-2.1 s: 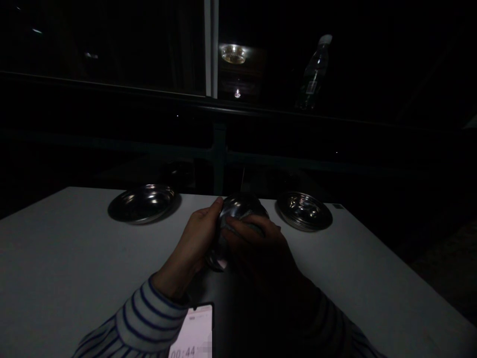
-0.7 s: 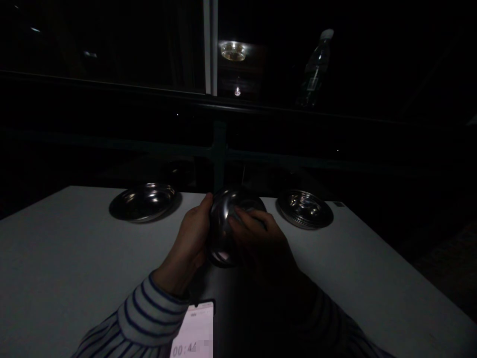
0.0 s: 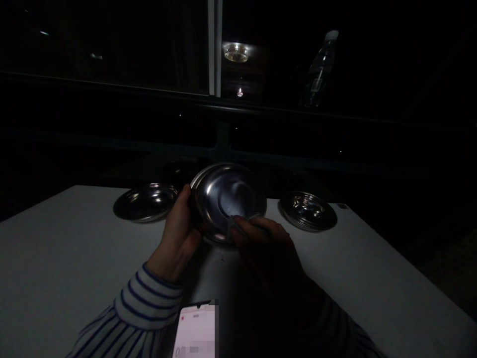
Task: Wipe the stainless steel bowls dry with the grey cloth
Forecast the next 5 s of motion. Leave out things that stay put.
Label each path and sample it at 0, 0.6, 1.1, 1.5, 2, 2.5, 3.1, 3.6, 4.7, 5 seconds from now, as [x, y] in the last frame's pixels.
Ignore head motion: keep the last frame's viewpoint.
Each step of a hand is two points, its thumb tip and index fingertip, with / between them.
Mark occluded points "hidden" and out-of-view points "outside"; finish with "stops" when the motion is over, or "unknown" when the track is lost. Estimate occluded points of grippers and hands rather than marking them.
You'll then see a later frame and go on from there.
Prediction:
stainless steel bowl: [228, 204] [240, 223] [238, 228] [240, 228] [241, 228] [239, 228] [239, 229] [239, 230] [240, 231] [234, 220]
grey cloth: [240, 221] [245, 226] [250, 216] [255, 216] [264, 212] [248, 221] [260, 212] [256, 217] [257, 214] [242, 230]
left hand: [194, 188]/[206, 186] [217, 194]/[224, 204] [219, 195]/[226, 206] [223, 196]/[228, 207] [222, 195]/[227, 208] [222, 196]/[227, 210] [222, 196]/[228, 208] [222, 197]/[228, 209] [223, 199]/[228, 209] [211, 193]/[216, 200]
right hand: [242, 245]/[231, 230] [248, 237]/[243, 226] [250, 232]/[246, 221] [253, 230]/[249, 222] [260, 222]/[257, 219] [250, 231]/[248, 228] [257, 224]/[254, 221] [255, 225]/[253, 224] [254, 225]/[250, 223] [243, 243]/[241, 241]

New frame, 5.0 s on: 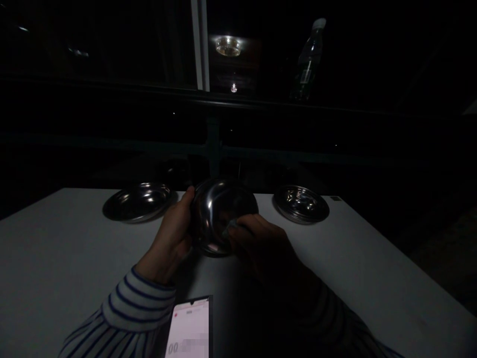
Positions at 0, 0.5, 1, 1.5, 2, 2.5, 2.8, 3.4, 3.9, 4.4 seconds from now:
stainless steel bowl: [224, 217] [230, 223] [230, 228] [227, 220] [229, 222] [229, 216] [231, 213] [233, 221] [234, 222] [237, 231]
grey cloth: [232, 227] [254, 207] [243, 212] [251, 208] [252, 210] [241, 224] [254, 213] [254, 215] [244, 228] [269, 203]
left hand: [200, 191]/[206, 198] [210, 193]/[216, 202] [212, 194]/[218, 204] [205, 191]/[212, 202] [203, 191]/[210, 201] [201, 193]/[211, 198] [199, 191]/[210, 195] [207, 196]/[217, 201] [208, 198]/[216, 204] [216, 202]/[223, 210]
right hand: [233, 239]/[231, 237] [250, 217]/[247, 216] [246, 220]/[244, 218] [252, 218]/[249, 216] [250, 220]/[249, 221] [243, 232]/[241, 232] [253, 227]/[254, 229] [255, 228]/[255, 228] [245, 240]/[245, 239] [271, 208]/[263, 196]

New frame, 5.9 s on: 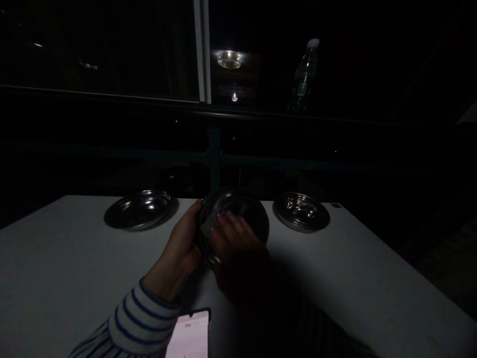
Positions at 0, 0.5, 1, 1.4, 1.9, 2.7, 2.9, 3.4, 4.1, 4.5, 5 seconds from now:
stainless steel bowl: [233, 228] [232, 227] [234, 229] [234, 235] [236, 237] [238, 240] [239, 240] [241, 238] [238, 245] [241, 245] [234, 245]
grey cloth: [216, 220] [228, 216] [250, 204] [253, 204] [257, 202] [250, 206] [221, 226] [259, 205] [241, 213] [248, 210] [224, 222]
left hand: [207, 205]/[215, 207] [203, 205]/[212, 207] [206, 204]/[217, 207] [212, 207]/[222, 209] [217, 208]/[228, 213] [220, 206]/[231, 231] [213, 204]/[228, 227] [218, 205]/[235, 236] [216, 206]/[232, 235] [218, 207]/[233, 237] [218, 212]/[233, 222]
right hand: [221, 254]/[218, 222] [227, 249]/[221, 221] [241, 238]/[235, 210] [249, 229]/[247, 200] [258, 221]/[252, 196] [253, 228]/[244, 207] [223, 258]/[216, 233] [270, 217]/[256, 201] [248, 235]/[238, 216] [256, 225]/[243, 208] [223, 254]/[217, 231]

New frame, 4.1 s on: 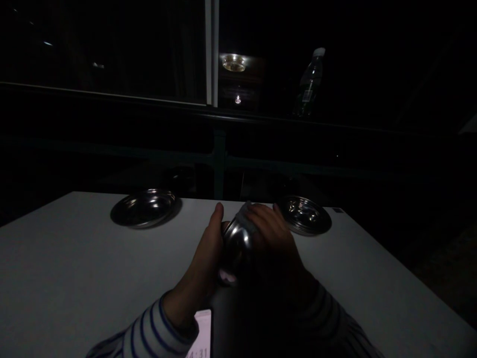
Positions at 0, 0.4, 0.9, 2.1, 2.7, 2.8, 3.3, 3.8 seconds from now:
stainless steel bowl: [244, 245] [246, 245] [238, 245] hidden [243, 239] [246, 240] [240, 228] [238, 242]
grey cloth: [246, 214] [253, 211] [230, 222] [222, 237] [236, 220] [243, 214] [274, 214] [251, 210]
left hand: [222, 206]/[237, 235] [224, 207]/[239, 236] [223, 212]/[238, 222] unknown
right hand: [253, 235]/[243, 217] [261, 225]/[248, 209] [229, 253]/[223, 230] [226, 267]/[210, 252] [242, 244]/[235, 222] [252, 235]/[243, 214] [278, 212]/[269, 199] [262, 225]/[250, 205]

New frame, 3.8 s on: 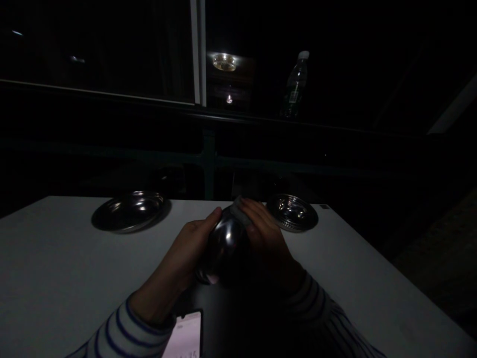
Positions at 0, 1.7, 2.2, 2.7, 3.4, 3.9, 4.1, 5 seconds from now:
stainless steel bowl: [226, 243] hidden [219, 236] [225, 237] [235, 238] [231, 241] [227, 231] [235, 236]
grey cloth: [239, 210] [218, 224] [214, 225] [215, 236] [252, 205] [229, 215] [213, 234] [216, 224]
right hand: [250, 225]/[237, 205] [217, 262]/[212, 235] [217, 256]/[210, 232] [222, 261]/[209, 249] [260, 215]/[248, 200] [231, 242]/[224, 220] [211, 268]/[200, 246] [217, 254]/[209, 227]

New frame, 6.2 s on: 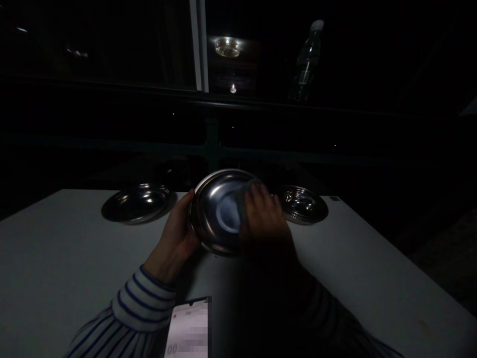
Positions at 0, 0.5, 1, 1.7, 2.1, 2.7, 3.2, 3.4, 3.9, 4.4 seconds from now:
stainless steel bowl: [229, 212] [234, 227] [234, 227] [236, 224] [225, 209] [230, 214] [230, 217] [225, 208] [234, 218] [235, 223]
grey cloth: [247, 200] [246, 198] [223, 215] [215, 224] [243, 199] [233, 203] [247, 198] [214, 219] [220, 216] [235, 202]
left hand: [198, 195]/[205, 196] [214, 204]/[221, 207] [213, 204]/[219, 205] [212, 204]/[219, 205] [194, 195]/[202, 194] [201, 198]/[209, 199] [201, 199]/[209, 198] [194, 199]/[203, 197] [204, 200]/[213, 200] [206, 200]/[217, 201]
right hand: [236, 231]/[236, 200] [240, 226]/[238, 199] [229, 237]/[223, 211] [214, 258]/[200, 234] [248, 223]/[243, 199] [237, 230]/[231, 202] [239, 227]/[233, 200] [223, 249]/[211, 223] [222, 247]/[212, 218] [235, 234]/[233, 203]

